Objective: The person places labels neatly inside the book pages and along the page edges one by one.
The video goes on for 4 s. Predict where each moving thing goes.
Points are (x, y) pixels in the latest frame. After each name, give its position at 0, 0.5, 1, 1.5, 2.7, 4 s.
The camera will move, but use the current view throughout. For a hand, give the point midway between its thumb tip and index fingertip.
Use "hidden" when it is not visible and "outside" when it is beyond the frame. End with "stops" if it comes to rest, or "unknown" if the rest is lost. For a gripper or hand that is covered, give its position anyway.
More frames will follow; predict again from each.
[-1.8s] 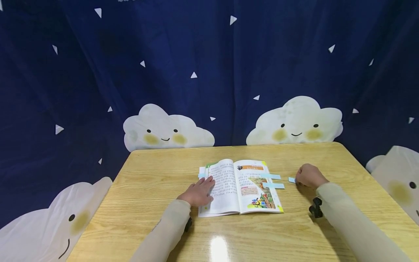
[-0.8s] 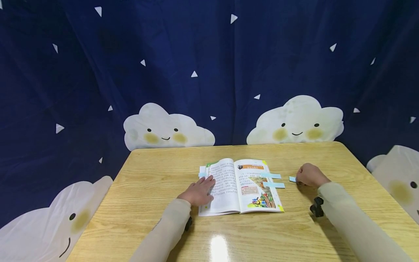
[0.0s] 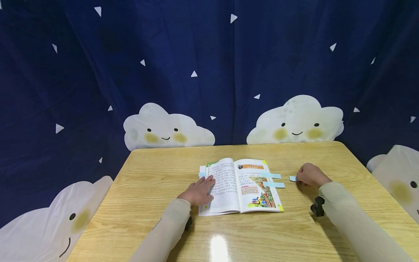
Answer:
light blue sticky label: (294, 178) (294, 177) (295, 178) (293, 177) (270, 195) (271, 196)
right hand: (302, 179) (302, 180) (303, 180) (297, 179) (273, 194) (273, 196)

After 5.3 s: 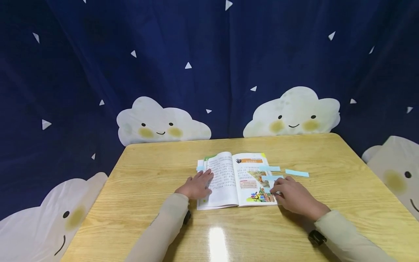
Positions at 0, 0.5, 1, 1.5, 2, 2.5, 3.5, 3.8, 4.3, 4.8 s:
children's picture book: (236, 180) (236, 179) (231, 174) (228, 169) (228, 170) (228, 169) (227, 169) (227, 167) (232, 165) (237, 162)
light blue sticky label: (275, 192) (272, 187) (269, 181) stops
left hand: (215, 181) (214, 182) (210, 176) (205, 169) (193, 183) (191, 174) (195, 185) (200, 182) (218, 172) (237, 172)
right hand: (273, 194) (253, 187) (231, 182) (225, 176) (226, 178) (227, 178) (226, 177) (226, 175) (229, 171) (235, 166)

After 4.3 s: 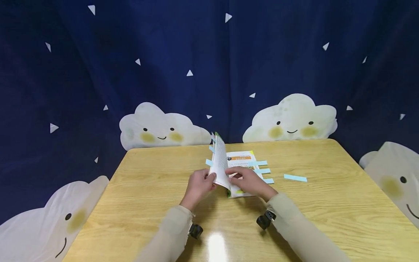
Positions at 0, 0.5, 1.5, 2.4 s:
children's picture book: (231, 169) (236, 166) (241, 170) (240, 170)
left hand: (218, 176) (236, 176) (232, 185) (232, 185)
right hand: (229, 175) (234, 170) (254, 184) (263, 189)

